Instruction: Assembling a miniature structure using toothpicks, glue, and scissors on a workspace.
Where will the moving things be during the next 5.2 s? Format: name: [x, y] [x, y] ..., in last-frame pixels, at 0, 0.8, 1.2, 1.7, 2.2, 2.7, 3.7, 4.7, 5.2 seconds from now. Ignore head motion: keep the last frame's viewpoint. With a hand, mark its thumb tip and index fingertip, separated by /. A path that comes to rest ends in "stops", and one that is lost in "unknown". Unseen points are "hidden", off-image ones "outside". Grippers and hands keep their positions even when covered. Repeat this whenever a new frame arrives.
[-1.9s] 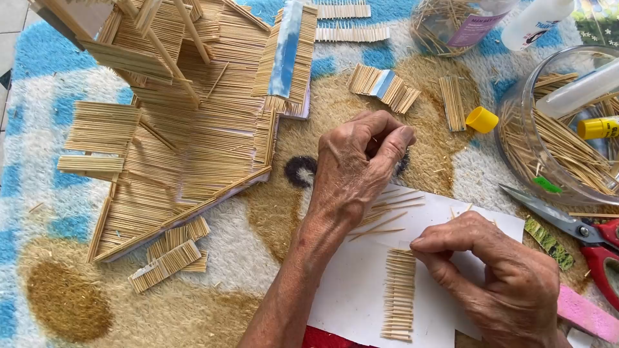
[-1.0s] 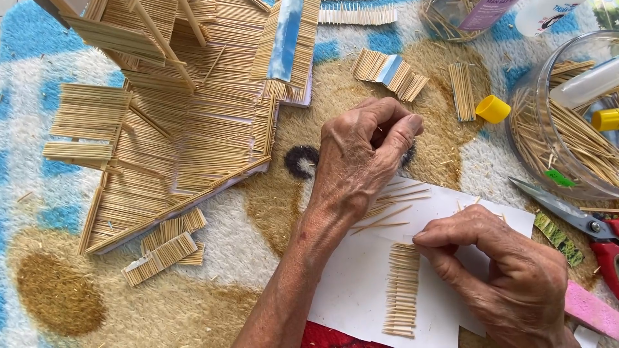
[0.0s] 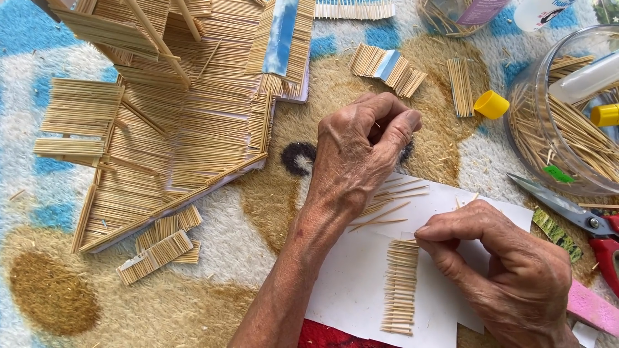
short toothpick piece: [412, 240] [412, 239] [413, 239] [431, 239] stops
right hand: [425, 239]/[423, 233] [424, 236]/[425, 233] [426, 236]/[427, 233] [443, 236]/[440, 233] [443, 240]/[439, 237] stops

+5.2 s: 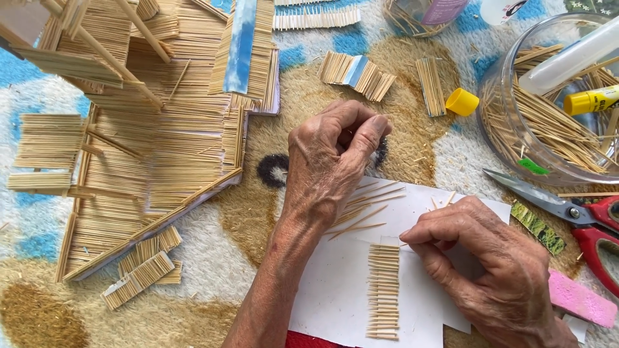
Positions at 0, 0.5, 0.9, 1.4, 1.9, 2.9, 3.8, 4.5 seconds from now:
short toothpick piece: [404, 245] [406, 234] [406, 234] [406, 234] [406, 234] [408, 237] [433, 245] [424, 238]
right hand: [420, 242]/[410, 240] [433, 236]/[416, 237] [437, 238]/[393, 242] [428, 237]/[387, 243] [421, 240]/[384, 242] [409, 243]/[411, 224] [444, 245]/[437, 236] [436, 244]/[426, 221]

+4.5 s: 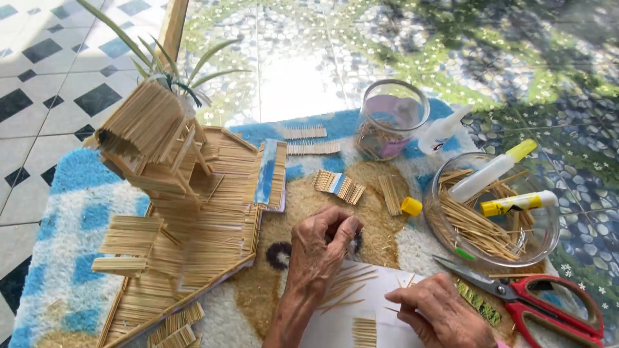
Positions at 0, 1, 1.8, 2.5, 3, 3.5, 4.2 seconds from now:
short toothpick piece: [393, 309] [379, 308] [364, 324] [368, 326] [368, 326] [365, 329] [383, 337]
right hand: [398, 312]/[391, 294] [392, 311]/[384, 298] [376, 318]/[368, 311] [436, 314]/[436, 308] [441, 310]/[442, 303] [379, 327]/[369, 320] [402, 344]/[385, 332]

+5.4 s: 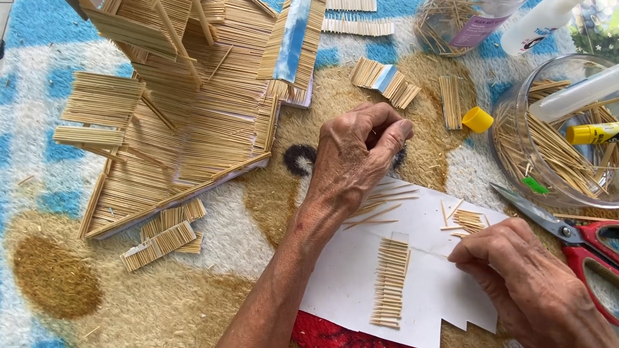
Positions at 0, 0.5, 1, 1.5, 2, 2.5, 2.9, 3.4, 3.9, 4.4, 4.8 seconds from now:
short toothpick piece: [407, 262] [407, 262] [407, 262] [407, 262] [437, 281] hidden hidden hidden hidden hidden hidden
short toothpick piece: hidden hidden [417, 262] [444, 261] [453, 249] [450, 248] [431, 235] [457, 240] [425, 231] [408, 234] [401, 235]
right hand: [464, 267]/[459, 259] [453, 260]/[439, 242] [424, 262]/[427, 258] [458, 262]/[455, 253] [448, 277]/[439, 270] [457, 253]/[438, 219] [437, 234]/[436, 226] [468, 241]/[468, 233] [433, 235]/[428, 225] [426, 238]/[419, 227] [417, 240]/[417, 239]

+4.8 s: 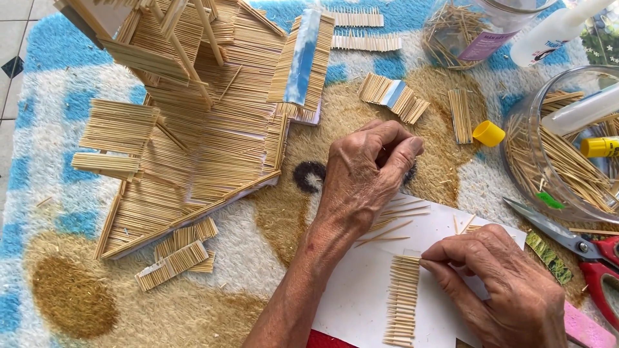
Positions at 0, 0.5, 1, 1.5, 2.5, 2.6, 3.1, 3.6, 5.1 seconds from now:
short toothpick piece: hidden hidden hidden hidden [469, 266] [466, 264] [450, 254] [439, 257] [405, 251]
right hand: [429, 259]/[429, 259] [427, 258]/[426, 257] [421, 258]/[424, 255] [429, 261]/[428, 253] [476, 266]/[480, 256] [456, 298]/[479, 257] [458, 261]/[456, 248] [449, 257]/[444, 252] [428, 253]/[418, 241]

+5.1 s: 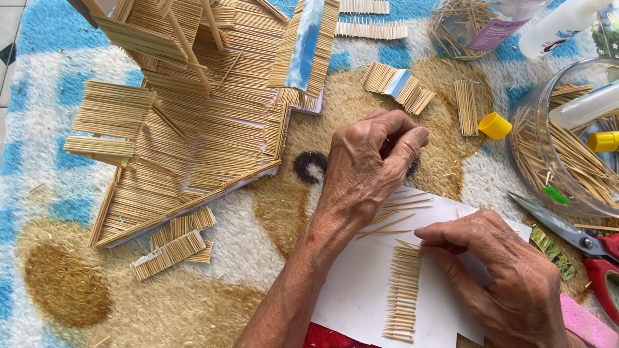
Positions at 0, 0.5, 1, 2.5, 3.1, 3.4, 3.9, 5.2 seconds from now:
pink foam block: [587, 322] [587, 322] [587, 322] outside outside outside outside outside
left hand: [424, 134]/[419, 146] [424, 135]/[422, 145] [424, 133]/[423, 144] [502, 192]/[489, 179] outside outside outside outside/[452, 335]
right hand: [432, 247]/[422, 234] [430, 245]/[422, 232] [443, 250]/[428, 239] outside outside outside outside outside

